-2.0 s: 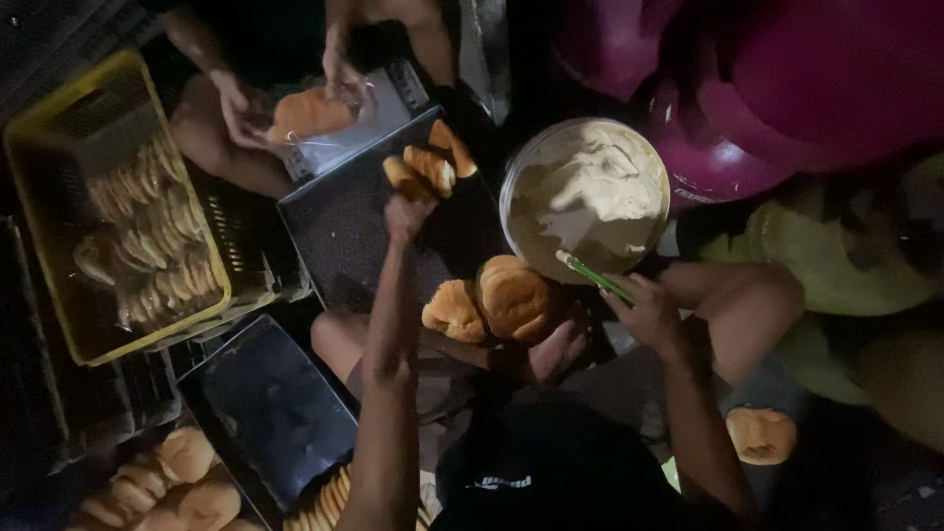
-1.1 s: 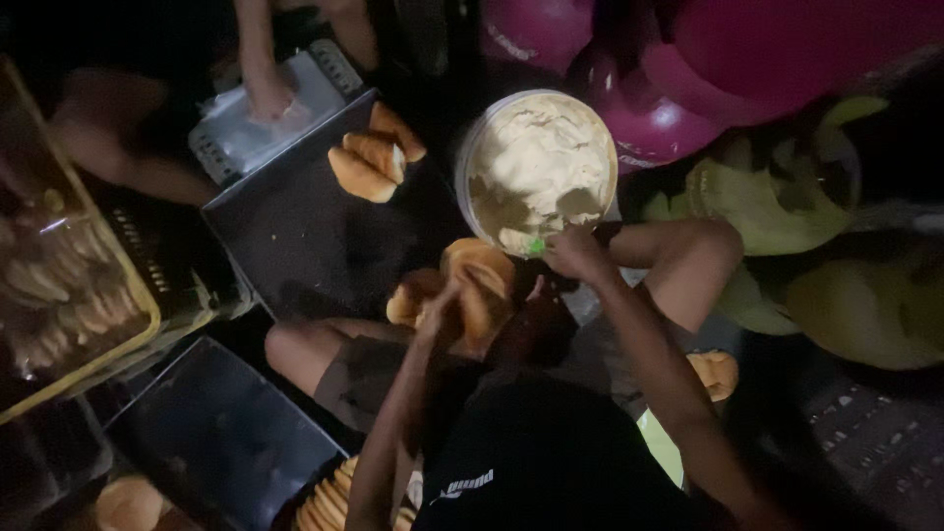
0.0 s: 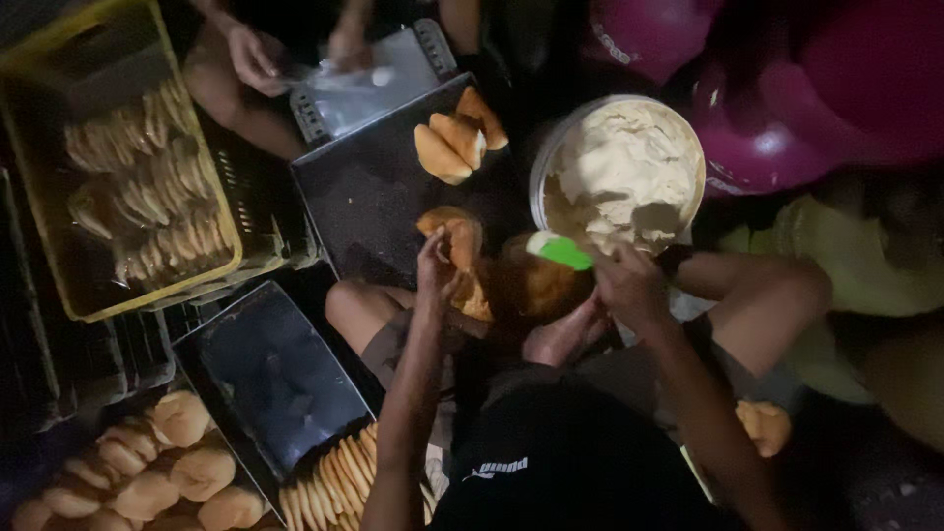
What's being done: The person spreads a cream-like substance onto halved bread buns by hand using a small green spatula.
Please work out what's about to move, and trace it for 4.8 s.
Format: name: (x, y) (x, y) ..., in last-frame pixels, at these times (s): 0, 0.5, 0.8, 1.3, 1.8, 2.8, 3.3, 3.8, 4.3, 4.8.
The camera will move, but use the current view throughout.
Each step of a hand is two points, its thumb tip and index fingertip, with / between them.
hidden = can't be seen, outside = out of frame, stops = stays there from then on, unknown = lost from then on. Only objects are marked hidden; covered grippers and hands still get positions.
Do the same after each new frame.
green spatula: (562, 252) (597, 256) (632, 240) (581, 245) (531, 251) (571, 254) (600, 246) (590, 240) (567, 242) (563, 234)
halved bread bun: (453, 236) (430, 214) (391, 173) (401, 149) (401, 149) (401, 149) hidden hidden hidden hidden
halved bread bun: (538, 277) (538, 277) (538, 277) (534, 250) (516, 263) (435, 227) (398, 147) (327, 43) stops
left hand: (441, 228)/(455, 221) (438, 215)/(435, 201) (399, 169)/(399, 160) (548, 271)/(541, 239) (472, 228)/(507, 240) (442, 224)/(427, 195) (422, 180)/(376, 167) (506, 237)/(493, 210) (519, 263)/(515, 268) (509, 258)/(472, 220)
right hand: (599, 270)/(584, 243) (617, 278)/(617, 257) (641, 262)/(646, 242) (604, 255)/(610, 255) (562, 264)/(557, 244) (597, 269)/(593, 242) (613, 263)/(616, 237) (604, 262)/(608, 234) (551, 271)/(559, 255) (540, 261)/(545, 235)

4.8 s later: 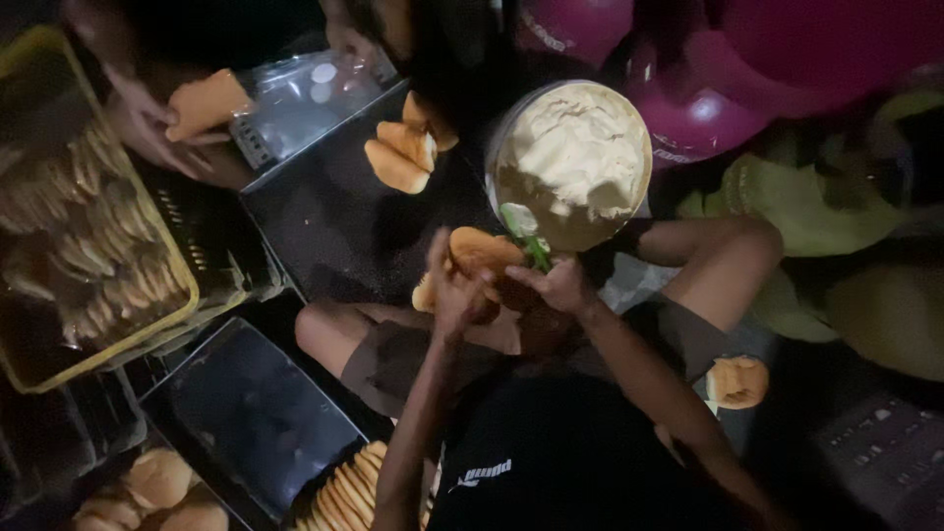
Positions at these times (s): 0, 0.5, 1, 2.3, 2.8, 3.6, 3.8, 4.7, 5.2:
green spatula: (531, 240) (521, 238) (512, 235) (550, 251) (558, 239) (560, 204) (533, 199) (475, 242) (535, 241)
halved bread bun: (485, 257) (457, 275) (451, 274) (381, 224) (362, 188) (266, 114) (266, 114) (266, 114) hidden
halved bread bun: hidden (505, 266) (505, 266) (505, 266) (505, 266) (507, 263) (503, 261) (438, 245) (410, 226)
left hand: (481, 269)/(439, 234) (430, 257)/(450, 244) (408, 245)/(456, 241) (405, 223)/(396, 212) (377, 182)/(340, 180) (509, 257)/(503, 225) (500, 250)/(483, 230) (435, 227)/(455, 223) (421, 223)/(419, 209)
right hand: (511, 270)/(514, 243) (547, 228)/(559, 225) (524, 249)/(524, 241) (568, 265)/(563, 240) (571, 255)/(573, 231) (571, 223)/(573, 209) (541, 237)/(553, 229) (515, 248)/(492, 225) (555, 259)/(547, 234)

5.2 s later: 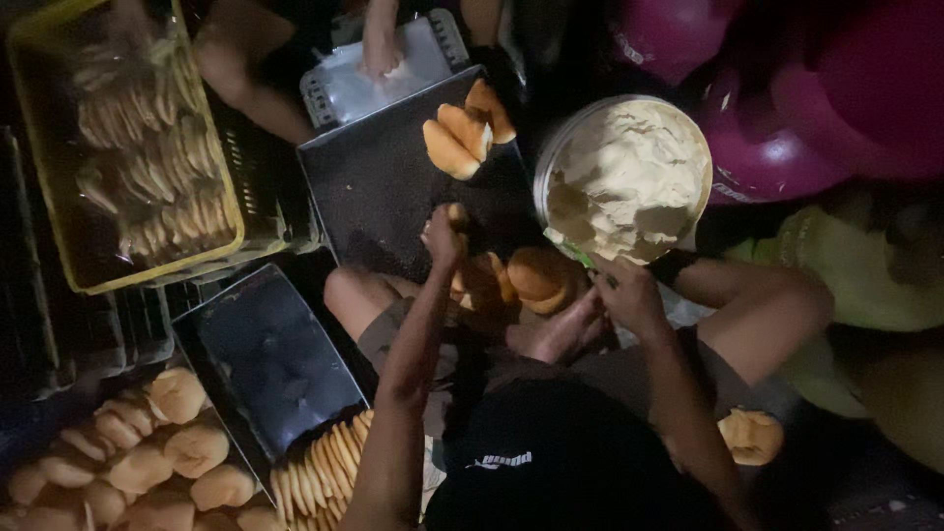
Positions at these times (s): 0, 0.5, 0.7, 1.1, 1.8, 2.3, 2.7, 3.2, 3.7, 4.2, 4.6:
green spatula: (577, 255) (615, 266) (626, 236) (659, 238) (558, 245) (538, 256) (510, 275) (552, 254) (570, 255) (624, 239) (594, 233)
halved bread bun: (450, 221) (405, 166) (410, 165) (410, 165) (410, 165) (410, 165) hidden hidden hidden hidden hidden
halved bread bun: (540, 277) (540, 277) (540, 277) (539, 268) (495, 257) (479, 259) (474, 268) (450, 236) (437, 214) (414, 168) (414, 168)
left hand: (460, 220)/(460, 207) (422, 183)/(405, 177) (487, 240)/(481, 215) (545, 279)/(536, 248) (452, 232)/(494, 233) (452, 225)/(502, 241) (469, 236)/(492, 244) (461, 235)/(463, 225) (447, 211)/(442, 207) (476, 216)/(451, 195) (483, 276)/(474, 253)
right hand: (594, 276)/(591, 251) (610, 271)/(614, 256) (650, 264)/(654, 255) (666, 277)/(672, 269) (573, 256)/(578, 256) (560, 270)/(564, 260) (557, 272)/(528, 252) (595, 273)/(579, 247) (601, 280)/(596, 254) (633, 261)/(637, 242) (626, 266)/(631, 267)

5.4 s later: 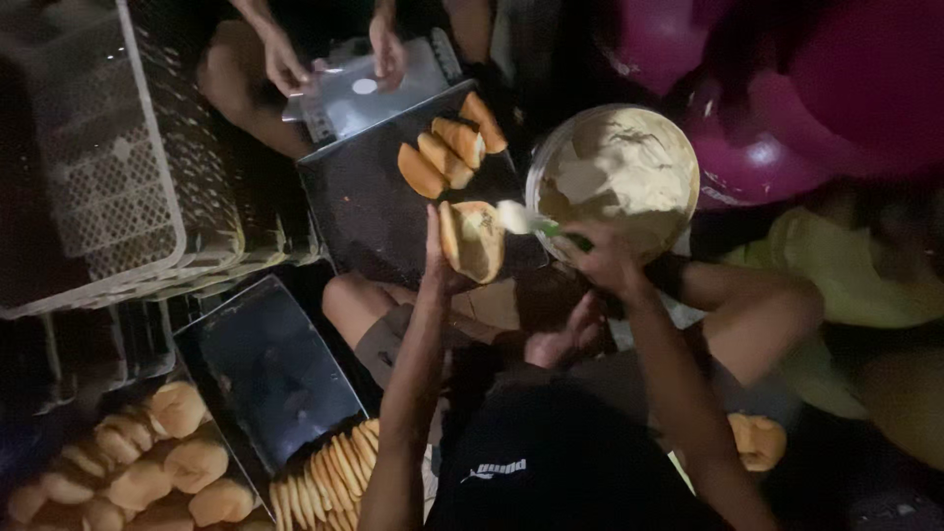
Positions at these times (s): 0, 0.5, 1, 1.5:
green spatula: (543, 226) (508, 261) (551, 257) (581, 268)
halved bread bun: (472, 240) (437, 273) (404, 256) (404, 235)
left hand: (431, 209)/(477, 209) (457, 229)/(487, 231) (455, 235)/(464, 225) (461, 233)/(454, 221)
right hand: (559, 245)/(564, 231) (552, 261)/(527, 244) (589, 281)/(573, 256) (606, 290)/(604, 270)

